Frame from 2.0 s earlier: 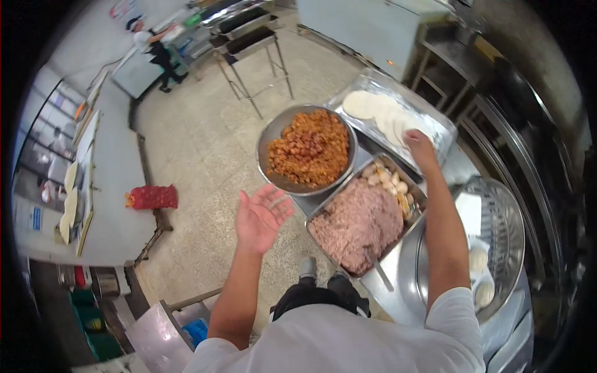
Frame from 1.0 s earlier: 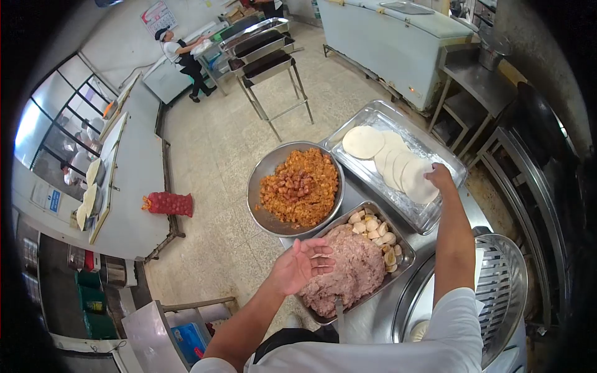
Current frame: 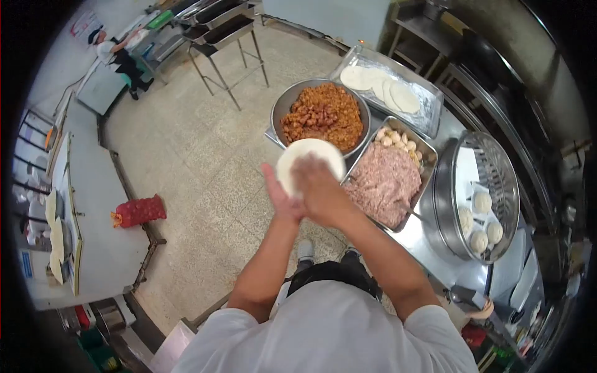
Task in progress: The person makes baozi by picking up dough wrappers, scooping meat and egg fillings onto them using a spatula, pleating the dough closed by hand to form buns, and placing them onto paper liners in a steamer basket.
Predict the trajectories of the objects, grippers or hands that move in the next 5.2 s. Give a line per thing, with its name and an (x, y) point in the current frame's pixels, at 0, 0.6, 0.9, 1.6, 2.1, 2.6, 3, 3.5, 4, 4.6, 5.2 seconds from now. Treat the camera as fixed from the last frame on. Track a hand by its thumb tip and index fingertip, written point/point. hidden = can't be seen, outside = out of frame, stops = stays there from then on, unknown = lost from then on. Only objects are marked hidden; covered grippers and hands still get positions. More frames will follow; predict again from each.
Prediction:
round white dough wrapper: (311, 165) (267, 194) (276, 196) (281, 212) (296, 177) (274, 184) (291, 164) (268, 180) (293, 186) (298, 185) (275, 185)
metal spatula: (417, 215) (409, 212) (443, 205) (354, 136) (352, 141) (339, 153) (304, 161) (334, 139) (336, 153) (316, 181) (328, 136)
left hand: (261, 168)/(304, 153) (226, 179)/(264, 168) (228, 190)/(263, 171) (241, 211)/(272, 190) (268, 165)/(295, 158) (244, 175)/(269, 164) (268, 153)/(288, 145) (249, 175)/(266, 161) (268, 175)/(289, 167) (278, 175)/(296, 165) (258, 178)/(272, 168)
right hand: (295, 198)/(298, 173) (417, 222)/(419, 220) (455, 214)/(455, 212) (368, 137)/(366, 137) (372, 140)/(361, 138) (355, 153)/(349, 150) (344, 177)/(334, 167) (361, 144)/(353, 139) (358, 157)/(349, 152) (354, 188)/(343, 181) (354, 144)/(344, 139)

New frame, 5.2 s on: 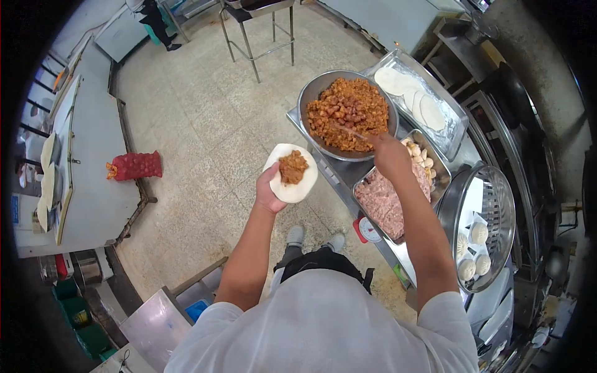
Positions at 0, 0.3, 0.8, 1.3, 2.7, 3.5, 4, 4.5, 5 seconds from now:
round white dough wrapper: (291, 173) (300, 171) (307, 169) (297, 169) (302, 175) (302, 171) (291, 161) (289, 162) (317, 147)
metal spatula: (355, 134) (355, 149) (331, 170) (325, 174) (361, 142) (330, 171) (371, 144) (366, 140) (360, 142)
left hand: (274, 161)/(290, 153) (274, 158)/(297, 150) (287, 161)/(302, 151) (282, 163)/(294, 150) (283, 158)/(303, 154) (285, 161)/(300, 152) (275, 162)/(282, 145) (264, 163)/(284, 141) (304, 141)/(314, 129)
right hand: (379, 150)/(371, 142) (377, 160)/(368, 153) (361, 190)/(354, 180) (361, 190)/(353, 180) (383, 156)/(376, 149) (366, 188)/(357, 179) (396, 166)/(391, 157) (380, 152)/(379, 148) (386, 169)/(381, 158)

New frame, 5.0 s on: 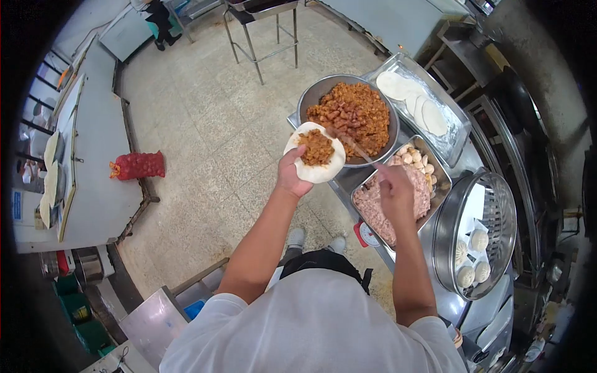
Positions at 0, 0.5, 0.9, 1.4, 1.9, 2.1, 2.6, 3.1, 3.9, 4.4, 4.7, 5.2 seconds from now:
round white dough wrapper: (315, 153) (321, 165) (321, 179) (323, 181) (323, 176) (317, 174) (315, 194) (317, 207) (349, 240) (350, 236) (373, 233) (380, 232)
metal spatula: (358, 149) (343, 176) (352, 165) (362, 175) (344, 196) (351, 198) (342, 202) (430, 224) (415, 248) (409, 252) (401, 248) (390, 250)
left hand: (302, 147)/(312, 134) (312, 158)/(322, 145) (323, 180)/(331, 166) (322, 180)/(334, 166) (308, 163)/(327, 155) (294, 165)/(315, 153) (294, 186)/(316, 172) (295, 207)/(319, 188) (339, 231)/(356, 225) (338, 224)/(356, 219) (360, 213)/(381, 212) (365, 217)/(385, 209)
right hand: (384, 176)/(379, 165) (379, 205)/(371, 194) (392, 192)/(383, 178) (401, 204)/(394, 193) (382, 218)/(376, 207) (389, 222)/(383, 210) (378, 228)/(376, 218) (444, 251)/(442, 243) (430, 256)/(425, 253) (417, 265)/(417, 260) (412, 270)/(414, 259) (403, 276)/(405, 269)

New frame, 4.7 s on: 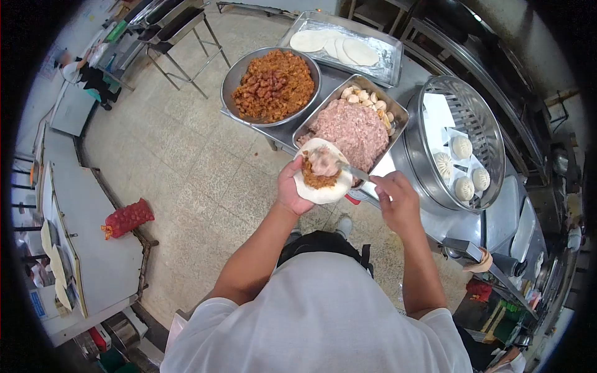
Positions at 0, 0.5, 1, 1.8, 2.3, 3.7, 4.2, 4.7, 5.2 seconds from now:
round white dough wrapper: (323, 171) (325, 165) (319, 163) (294, 174) (294, 177) (288, 159) (293, 166) (301, 166) (308, 165)
metal spatula: (355, 173) (345, 179) (339, 172) (373, 187) (364, 193) (408, 137) (408, 125) (406, 128) (404, 128)
left hand: (297, 156)/(322, 148) (298, 155)/(322, 142) (299, 157)/(318, 141) (270, 177)/(292, 161) (265, 178)/(288, 159) (273, 161)/(287, 143) (236, 152)/(288, 137) unknown
right hand: (381, 191)/(375, 178) (375, 202)/(370, 192) (375, 196)/(368, 185) (396, 192)/(391, 193) (382, 203)/(379, 197) (431, 157)/(427, 149) (428, 129)/(429, 129) (425, 130)/(428, 131) (420, 133)/(419, 133)

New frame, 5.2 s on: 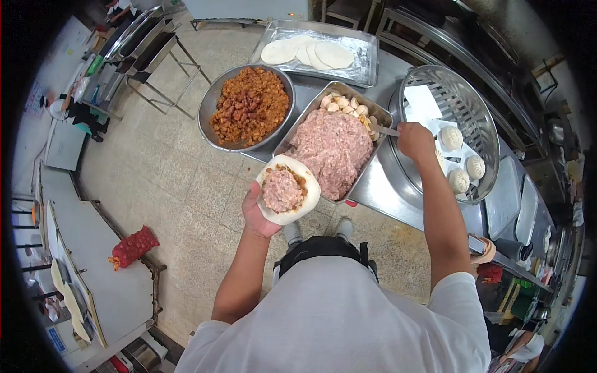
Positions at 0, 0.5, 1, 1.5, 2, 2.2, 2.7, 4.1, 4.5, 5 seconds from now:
round white dough wrapper: (287, 189) (288, 187) (292, 182) (308, 170) (305, 180) (301, 178) (297, 185) (279, 181) (289, 180) (282, 187)
metal spatula: (386, 131) (389, 131) (389, 131) (359, 152) (348, 182) (372, 178) (334, 173) (350, 168) (316, 171) (311, 184)
boiled egg piece: hidden (373, 120) (373, 121) (325, 145) (306, 177) (302, 173) (296, 190) (278, 186) (289, 186) (284, 194)
left hand: (249, 181)/(282, 164) (265, 182)/(285, 165) (269, 178)/(288, 161) (280, 161)/(305, 147) (292, 178)/(309, 161) (286, 174)/(302, 158) (278, 188)/(296, 165) (249, 189)/(273, 162) (269, 188)/(288, 162) (263, 201)/(282, 172)
right hand: (404, 133)/(402, 133) (408, 136)/(405, 136) (409, 134)/(407, 134) (388, 159)/(384, 152) (385, 186)/(384, 182) (391, 188)/(387, 180) (373, 194)/(367, 180) (382, 184)/(378, 179) (354, 195)/(348, 184) (356, 203)/(349, 194)

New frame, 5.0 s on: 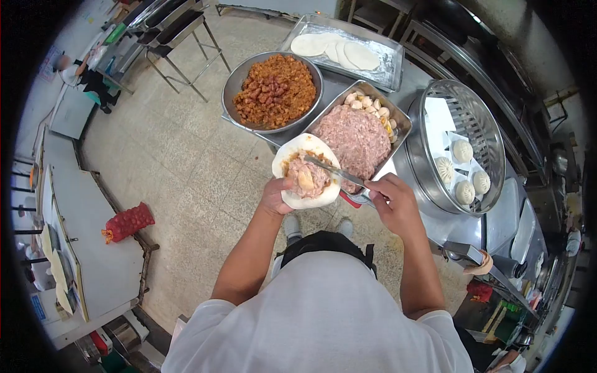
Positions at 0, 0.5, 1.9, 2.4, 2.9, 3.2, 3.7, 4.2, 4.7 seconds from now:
round white dough wrapper: (307, 171) (297, 180) (351, 191) (332, 179) (278, 181) (276, 183) (288, 189) (306, 194) (309, 199)
metal spatula: (336, 172) (335, 180) (397, 167) stops
boiled egg piece: (305, 179) (293, 186) (351, 199) (338, 182) (285, 187) (285, 194) (295, 204) (310, 208) (314, 214)
left hand: (286, 181)/(307, 156) (281, 184)/(302, 161) (357, 202)/(357, 173) (318, 154)/(329, 149) (235, 171)/(274, 150) (228, 166)/(270, 148) (238, 167)/(286, 153) (251, 171)/(305, 158) (254, 170)/(311, 161)
right hand: (379, 194)/(374, 184) (375, 203)/(369, 190) (385, 174)/(354, 168) (374, 162)/(342, 156) (321, 191)/(314, 183) (311, 190)/(310, 191) (329, 189)/(333, 187) (346, 197)/(349, 197) (343, 194)/(347, 188)

